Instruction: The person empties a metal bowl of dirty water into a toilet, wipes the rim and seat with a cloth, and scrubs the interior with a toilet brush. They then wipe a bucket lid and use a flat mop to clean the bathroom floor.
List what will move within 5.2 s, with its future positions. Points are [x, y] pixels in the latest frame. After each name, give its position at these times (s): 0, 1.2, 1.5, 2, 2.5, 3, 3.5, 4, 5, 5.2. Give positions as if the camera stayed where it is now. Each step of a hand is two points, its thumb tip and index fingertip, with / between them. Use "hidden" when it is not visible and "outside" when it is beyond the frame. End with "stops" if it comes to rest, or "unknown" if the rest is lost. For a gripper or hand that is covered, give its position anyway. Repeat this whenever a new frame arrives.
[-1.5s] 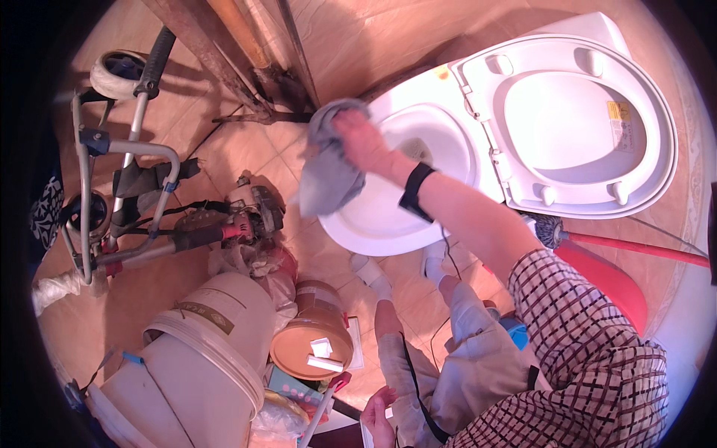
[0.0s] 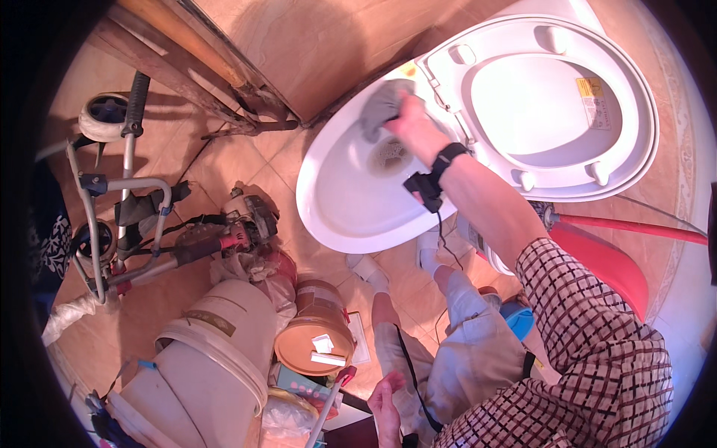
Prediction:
gray cleaning cloth: [383, 105] [439, 129] [404, 223] [414, 216] [352, 255] [464, 253] [490, 391] outside outside [414, 447]
left hand: [385, 381]/[395, 373] [399, 381]/[407, 373] [404, 385]/[413, 376] [400, 385]/[408, 376] [397, 389]/[405, 380] [415, 386]/[414, 370] [476, 426]/[464, 399] outside outside outside/[404, 447]
right hand: [390, 92]/[380, 91] [430, 153]/[428, 147] [416, 221]/[420, 213] [413, 224]/[420, 217] [369, 261]/[363, 248] [465, 257]/[465, 243] [661, 313]/[649, 297] [657, 70]/[644, 50] [625, 71]/[614, 63] [626, 77]/[614, 67]

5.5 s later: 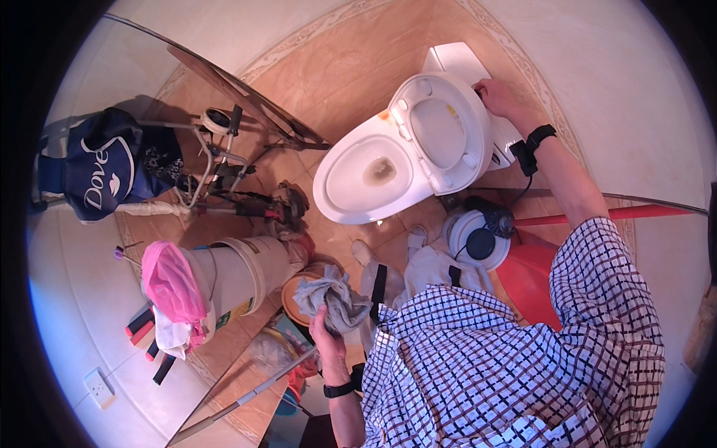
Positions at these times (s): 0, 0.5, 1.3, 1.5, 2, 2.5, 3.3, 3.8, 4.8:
gray cleaning cloth: [332, 299] [326, 295] [323, 294] [323, 295] [324, 290] [330, 283] [337, 286] stops
left hand: [322, 311]/[327, 302] [318, 308]/[323, 300] [314, 305]/[317, 296] [313, 304]/[317, 297] [314, 299]/[317, 291] [320, 291]/[321, 284] [327, 291]/[327, 286] stops

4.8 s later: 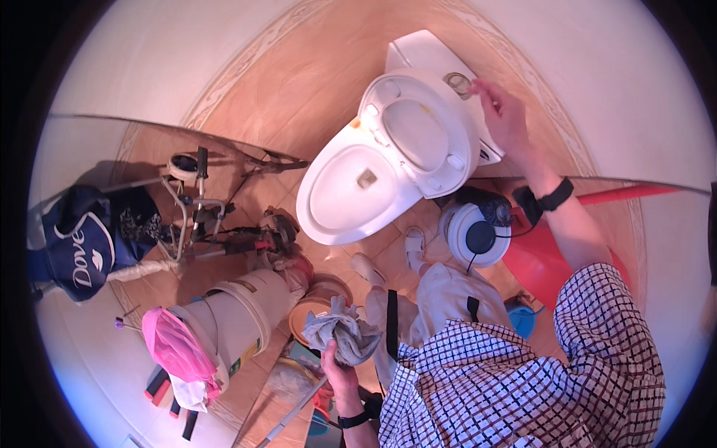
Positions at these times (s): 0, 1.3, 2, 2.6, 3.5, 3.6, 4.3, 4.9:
gray cleaning cloth: [342, 332] [312, 294] [456, 355] [451, 346] [465, 347] [465, 347] [466, 354] [469, 394]
stainless steel bowl: hidden [479, 270] [479, 270] [493, 285] [531, 319] [531, 318] [526, 315] [539, 336]
left hand: [331, 344]/[331, 333] [294, 296]/[305, 284] [458, 356]/[453, 351] [455, 348]/[448, 348] [469, 350]/[462, 348] [469, 350]/[462, 348] [467, 359]/[465, 360] [463, 405]/[462, 392]
right hand: [484, 93]/[477, 85] [442, 328]/[439, 330] [484, 322]/[484, 321] [486, 301]/[485, 301] [523, 331]/[525, 333] [523, 330]/[525, 332] [514, 331]/[513, 331] [530, 361]/[533, 354]

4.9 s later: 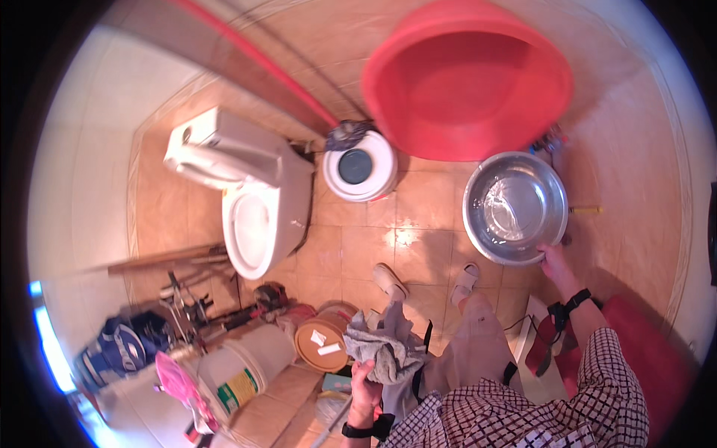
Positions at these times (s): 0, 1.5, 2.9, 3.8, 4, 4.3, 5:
gray cleaning cloth: [384, 346] [275, 384] [274, 333] [411, 318] [402, 338] [378, 356] [339, 357]
stainless steel bowl: [515, 208] [249, 284] [417, 232] [509, 220] [473, 212] [399, 184] [376, 180]
left hand: [368, 363]/[375, 348] [266, 401]/[275, 392] [262, 347]/[271, 335] [394, 335]/[400, 320] [388, 352]/[394, 336] [364, 372]/[370, 358] [327, 372]/[336, 363]
right hand: [537, 245]/[537, 234] [260, 284]/[263, 289] [434, 260]/[435, 257] [522, 239]/[520, 239] [500, 233]/[498, 233] [427, 204]/[431, 205] [388, 193]/[395, 195]

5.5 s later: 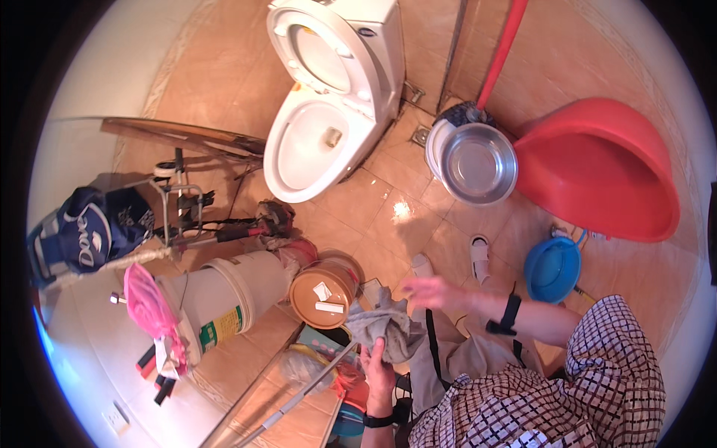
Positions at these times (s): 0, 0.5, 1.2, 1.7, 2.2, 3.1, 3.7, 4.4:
gray cleaning cloth: [385, 325] [448, 339] [449, 352] [450, 359] [469, 336] [494, 328] [474, 359] [478, 359]
long-handled toilet brush: hidden hidden hidden [360, 445] [360, 445] [360, 445] [365, 427] [356, 419]
left hand: [374, 342]/[376, 331] [449, 389]/[444, 385] [446, 437]/[432, 427] [446, 443]/[436, 438] outside/[434, 446] [397, 430]/[399, 430] [385, 414]/[388, 415] [372, 410]/[374, 410]
right hand: [419, 300]/[410, 290] [454, 366]/[445, 364] [436, 432]/[424, 417] outside/[427, 431] [452, 424]/[443, 408] [454, 399]/[457, 384] [435, 413]/[436, 400] [437, 409]/[441, 397]

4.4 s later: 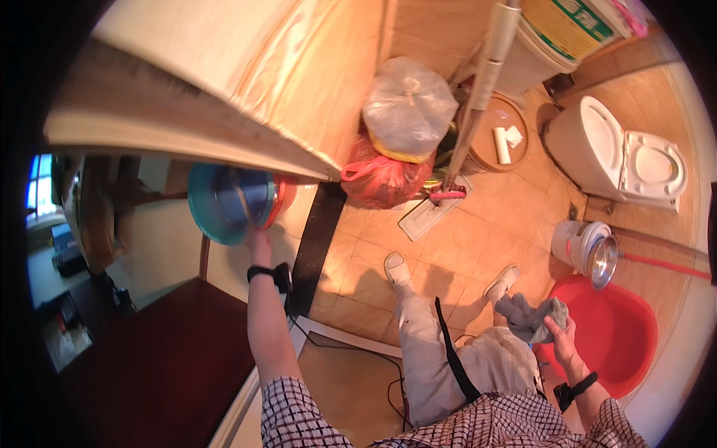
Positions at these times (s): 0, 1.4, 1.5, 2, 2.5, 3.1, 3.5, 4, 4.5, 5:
gray cleaning cloth: [533, 317] [606, 235] stops
long-handled toilet brush: [243, 202] [664, 204] [667, 193] [675, 164] [658, 157] [643, 154] [636, 118] [613, 106] [617, 117] [608, 118]
left hand: [261, 225]/[261, 228] [644, 222]/[643, 238] [645, 209]/[644, 225] [653, 194]/[648, 199] [623, 153]/[616, 156] [610, 139]/[603, 142] [594, 113]/[588, 117] [592, 122]/[587, 127] [601, 130]/[597, 133] [589, 116]/[585, 120]
right hand: [549, 318]/[551, 307] [645, 255]/[641, 258] [644, 245]/[639, 245] [643, 181]/[638, 177] [633, 184]/[629, 188] [621, 192]/[618, 189] [615, 155]/[613, 148] [595, 137]/[590, 132] [599, 144]/[593, 141] [586, 141]/[584, 142]

